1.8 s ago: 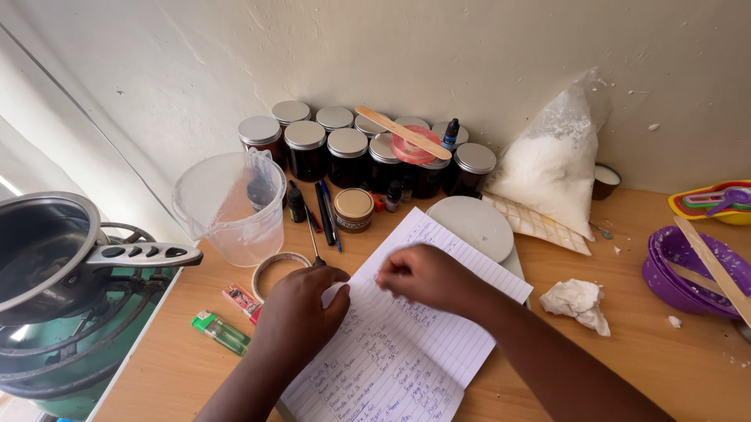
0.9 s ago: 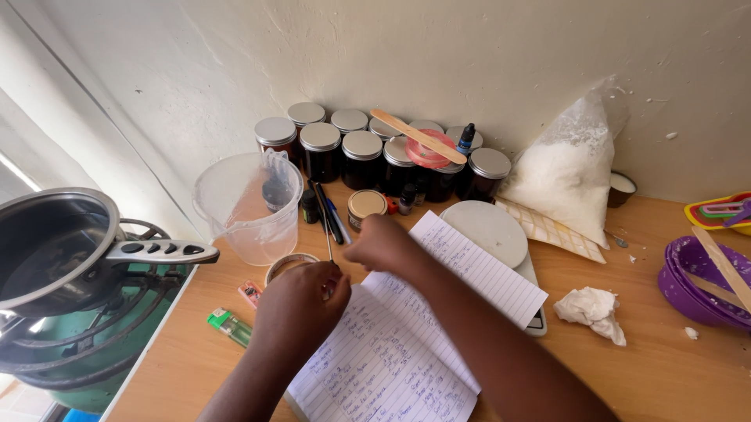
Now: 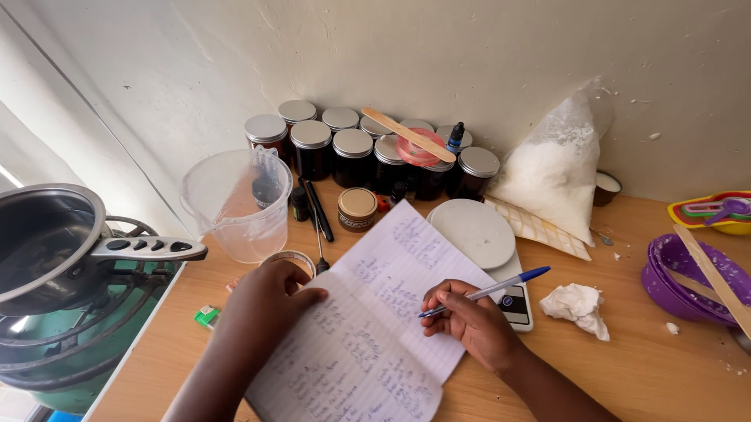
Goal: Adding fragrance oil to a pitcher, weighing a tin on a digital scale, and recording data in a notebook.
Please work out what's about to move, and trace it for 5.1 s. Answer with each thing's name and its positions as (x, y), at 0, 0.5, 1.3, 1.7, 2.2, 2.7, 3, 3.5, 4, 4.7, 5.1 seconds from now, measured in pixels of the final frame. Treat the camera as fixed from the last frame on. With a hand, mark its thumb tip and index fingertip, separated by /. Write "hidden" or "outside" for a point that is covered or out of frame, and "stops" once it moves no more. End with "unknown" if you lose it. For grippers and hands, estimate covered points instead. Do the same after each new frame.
open lined notebook: (378, 326) (361, 318) (382, 328) (386, 336) (367, 345) (360, 350) (361, 350) (363, 348) stops
blue ballpoint pen: (485, 292) (475, 301) (506, 296) (483, 302) (457, 303) (470, 304) (513, 289) (452, 299) (468, 304) (459, 313) (461, 312)
left hand: (323, 295)/(304, 294) (411, 377)/(406, 355) (403, 405)/(429, 384) (368, 315)/(361, 301) (360, 308)/(348, 291) (391, 366)/(390, 361) (369, 358)/(372, 365) (372, 365)/(382, 368) (366, 356)/(383, 351) (371, 367)/(387, 365) (375, 367)/(385, 368)
right hand: (441, 294)/(430, 308) (444, 292)/(423, 315) (482, 268)/(484, 260) (466, 266)/(458, 250) (438, 273)/(433, 253) (455, 271)/(461, 284) (465, 261)/(450, 244) (404, 330)/(409, 331) (400, 322)/(412, 324) (417, 304)/(408, 325) (399, 324)/(413, 326)

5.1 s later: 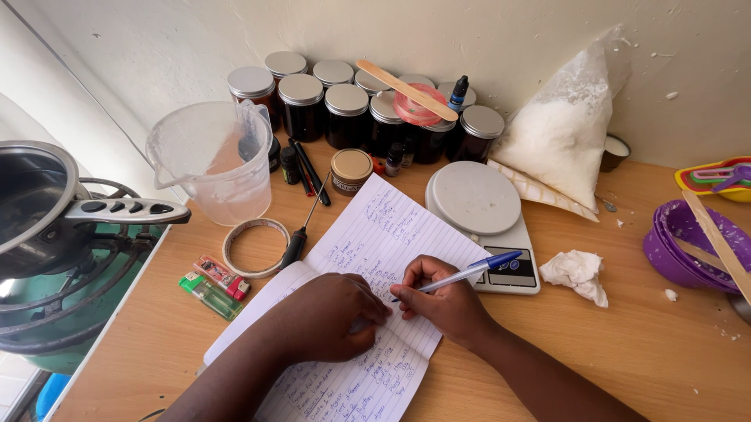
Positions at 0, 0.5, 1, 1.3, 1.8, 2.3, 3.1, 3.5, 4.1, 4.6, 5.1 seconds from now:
blue ballpoint pen: (458, 277) (464, 283) (456, 289) (458, 292) (458, 289) (458, 293) (461, 292) (465, 294) (464, 292) (464, 293) (473, 288)
right hand: (393, 289)/(408, 291) (395, 292)/(414, 294) (391, 295)/(414, 299) (393, 293)/(417, 300) (392, 295)/(416, 300) (395, 291)/(416, 300) (397, 288)/(418, 298) (400, 285)/(421, 297) (400, 285)/(422, 296) (402, 282)/(424, 296) (406, 278)/(426, 288)

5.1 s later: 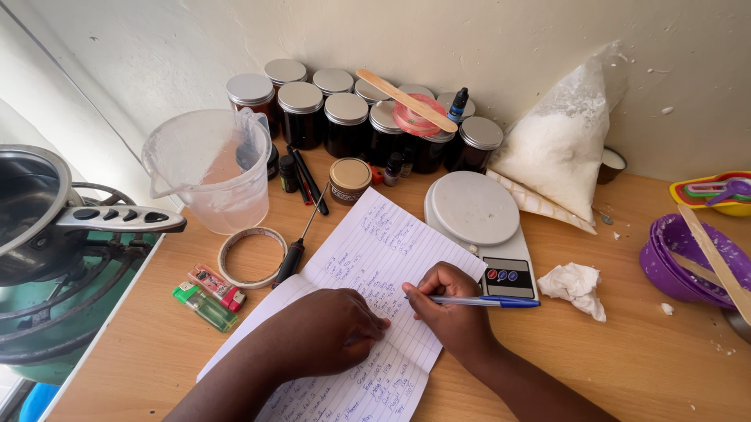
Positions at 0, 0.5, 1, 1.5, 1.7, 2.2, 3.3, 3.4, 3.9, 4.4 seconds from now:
blue ballpoint pen: (473, 300) (467, 303) (469, 303) (458, 309) (458, 309) (463, 304) (647, 210) (667, 178) (629, 153) (638, 154)
left hand: (373, 340)/(376, 345) (349, 333)/(367, 329) (348, 333)/(367, 330) (350, 333)/(368, 329) (348, 332)/(366, 329) (349, 331)/(368, 328) (413, 386)/(389, 305) (416, 378)/(386, 308) (418, 353)/(391, 312) (415, 351)/(390, 311)
right hand: (406, 288)/(426, 299) (407, 289)/(428, 304) (405, 288)/(427, 302) (391, 309)/(415, 318) (391, 307)/(416, 316) (401, 293)/(425, 309) (582, 171)/(547, 192) (642, 135)/(621, 138) (614, 154)/(636, 147) (611, 152)/(649, 147)

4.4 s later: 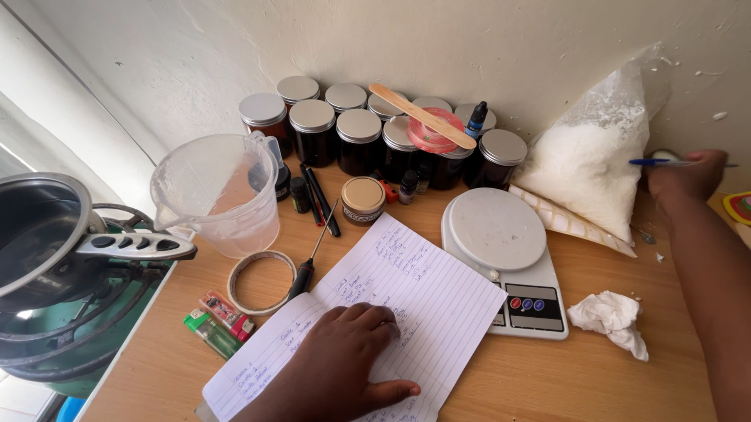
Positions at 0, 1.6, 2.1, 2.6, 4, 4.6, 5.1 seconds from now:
open lined notebook: (361, 336) (353, 351) stops
blue ballpoint pen: (681, 163) hidden hidden hidden (467, 319) (471, 330) (472, 332)
open tin of white wax: (663, 168) (355, 328) (359, 329) (341, 305) (331, 305) (333, 307) (339, 310)
left hand: (421, 391)/(397, 341) (345, 282)/(391, 288) (350, 283)/(395, 290) (322, 258)/(363, 260) (318, 267)/(355, 261) (321, 268)/(356, 262) (326, 270)/(360, 264)

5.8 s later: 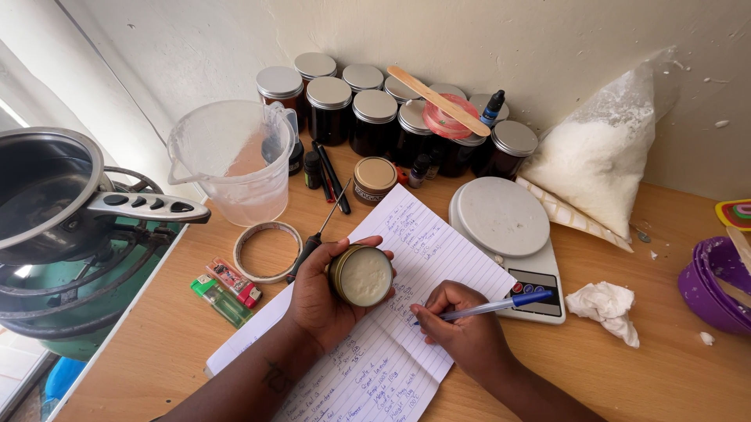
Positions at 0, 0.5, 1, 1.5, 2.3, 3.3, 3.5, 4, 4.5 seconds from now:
right hand: (415, 307)/(437, 320) (417, 307)/(439, 321) (417, 306)/(438, 322) (422, 304)/(441, 321) (418, 303)/(439, 309) (425, 299)/(447, 314) stops

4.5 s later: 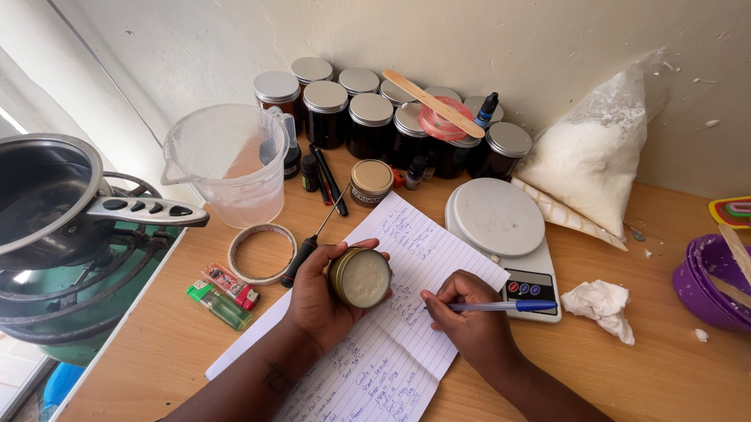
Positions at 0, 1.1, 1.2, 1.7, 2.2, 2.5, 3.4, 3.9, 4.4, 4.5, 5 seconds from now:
blue ballpoint pen: (490, 306) (496, 297) (497, 296) (498, 296) (499, 295) (502, 293) (504, 294) (505, 293) (504, 294) (503, 295) (486, 316)
right hand: (425, 297)/(445, 313) (430, 289)/(449, 303) (430, 289)/(450, 303) (432, 287)/(452, 300) (433, 285)/(451, 301) (433, 285)/(453, 299) (437, 281)/(456, 298) (438, 280)/(457, 296) (439, 281)/(457, 297) (439, 282)/(454, 297) (416, 311)/(437, 325)

